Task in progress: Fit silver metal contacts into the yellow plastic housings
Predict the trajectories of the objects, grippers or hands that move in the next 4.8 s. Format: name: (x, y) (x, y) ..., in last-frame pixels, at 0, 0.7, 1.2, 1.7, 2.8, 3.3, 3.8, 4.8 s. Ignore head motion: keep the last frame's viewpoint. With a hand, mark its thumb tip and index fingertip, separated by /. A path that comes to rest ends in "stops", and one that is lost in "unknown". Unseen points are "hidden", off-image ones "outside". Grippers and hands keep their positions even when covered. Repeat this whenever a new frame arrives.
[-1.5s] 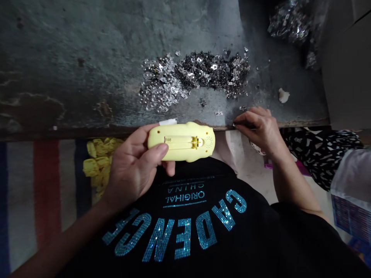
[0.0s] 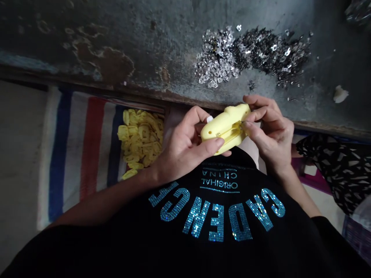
small silver metal contact: (242, 124) (244, 123) (248, 119) hidden hidden hidden (248, 119) (246, 126)
left hand: (230, 140)/(212, 129) (232, 153)/(213, 133) (232, 139)/(210, 129) (231, 141)/(208, 130) (233, 153)/(214, 136) unknown
right hand: (244, 121)/(238, 122) (243, 123)/(238, 126) (251, 123)/(248, 120) (247, 132)/(235, 124) (240, 124)/(247, 129) (244, 123)/(250, 131) (252, 125)/(247, 121) (247, 123)/(252, 132)

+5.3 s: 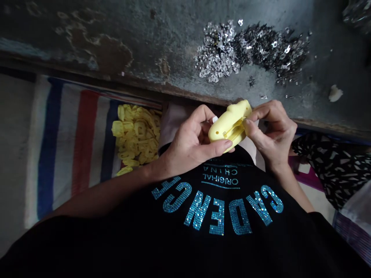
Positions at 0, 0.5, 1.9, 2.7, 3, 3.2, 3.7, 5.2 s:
yellow plastic housing: (230, 125) (229, 124) (267, 150) (218, 115) (208, 114) (212, 110) (212, 109) (223, 118)
small silver metal contact: hidden hidden hidden hidden hidden hidden (250, 86) (238, 115)
left hand: (235, 145)/(215, 128) (234, 139)/(211, 125) (254, 187)/(271, 138) (194, 116)/(196, 103) (188, 109)/(188, 99) (192, 111)/(188, 96) (193, 111)/(190, 94) (217, 123)/(204, 110)
right hand: (245, 117)/(250, 128) (251, 120)/(249, 119) (272, 155)/(294, 121) (262, 87)/(260, 86) (255, 92)/(254, 96) (259, 85)/(255, 85) (254, 86)/(253, 85) (243, 123)/(235, 117)

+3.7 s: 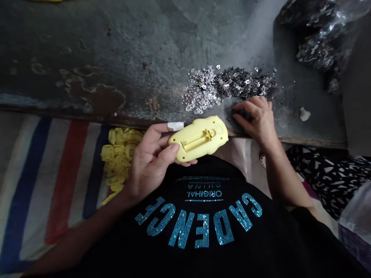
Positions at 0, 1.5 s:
yellow plastic housing: (198, 139) (206, 151)
small silver metal contact: (232, 113) (221, 145)
left hand: (180, 144)/(177, 128) (201, 157)/(189, 144)
right hand: (236, 112)/(235, 111) (226, 151)/(218, 147)

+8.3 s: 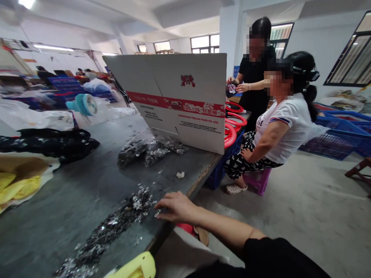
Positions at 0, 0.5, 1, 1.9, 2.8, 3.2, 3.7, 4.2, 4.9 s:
small silver metal contact: hidden hidden hidden (162, 212) (161, 214) (161, 215) (139, 254) (134, 261) outside
right hand: (154, 223)/(154, 213) (140, 232)/(142, 215) (156, 212)/(155, 214) (163, 213)/(166, 212) (162, 216)/(160, 214) (163, 216)/(159, 214) (145, 254)/(142, 257) (147, 260)/(128, 277) (148, 259)/(128, 274)

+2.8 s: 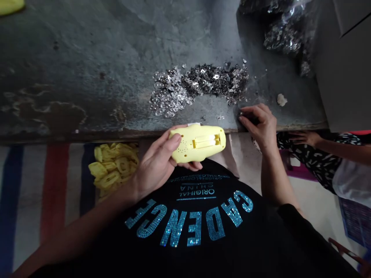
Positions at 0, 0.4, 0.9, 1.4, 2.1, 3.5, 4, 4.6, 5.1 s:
yellow plastic housing: (198, 144) (197, 143) (198, 142) (196, 144) (195, 142) (217, 163) (218, 139) (193, 145) (166, 159)
small silver metal contact: (241, 114) (240, 115) (226, 131) (222, 132) (211, 132) hidden hidden hidden hidden
left hand: (185, 134)/(192, 129) (185, 133)/(191, 129) (185, 133)/(193, 128) (186, 143)/(192, 129) (182, 138)/(190, 126) (206, 196)/(214, 146) unknown
right hand: (240, 117)/(239, 113) (241, 118)/(239, 112) (230, 136)/(228, 136) (227, 141)/(216, 140) (228, 141)/(218, 137) (228, 154)/(235, 136) (219, 172)/(215, 132) (208, 144)/(205, 138) (212, 118)/(212, 120)

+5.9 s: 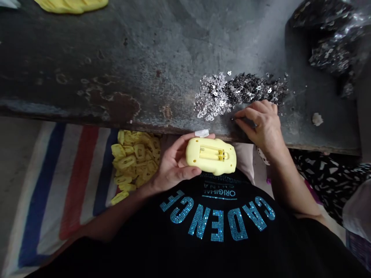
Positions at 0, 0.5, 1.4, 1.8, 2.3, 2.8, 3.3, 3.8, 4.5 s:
yellow plastic housing: (211, 156) (216, 155) (227, 165) (228, 164) (231, 165) (227, 163) (231, 165) (236, 165) (264, 194)
small silver metal contact: (232, 119) (234, 132) (244, 161) (242, 161) (242, 157) (239, 160) (243, 163) hidden hidden
left hand: (201, 174)/(200, 136) (211, 182)/(205, 140) unknown
right hand: (236, 118)/(235, 118) (234, 130)/(236, 133) (244, 158)/(247, 163) (241, 157)/(246, 162) (241, 156)/(245, 163) (248, 155)/(248, 157) (243, 164)/(245, 143) (239, 164)/(246, 142) (271, 204)/(293, 173)

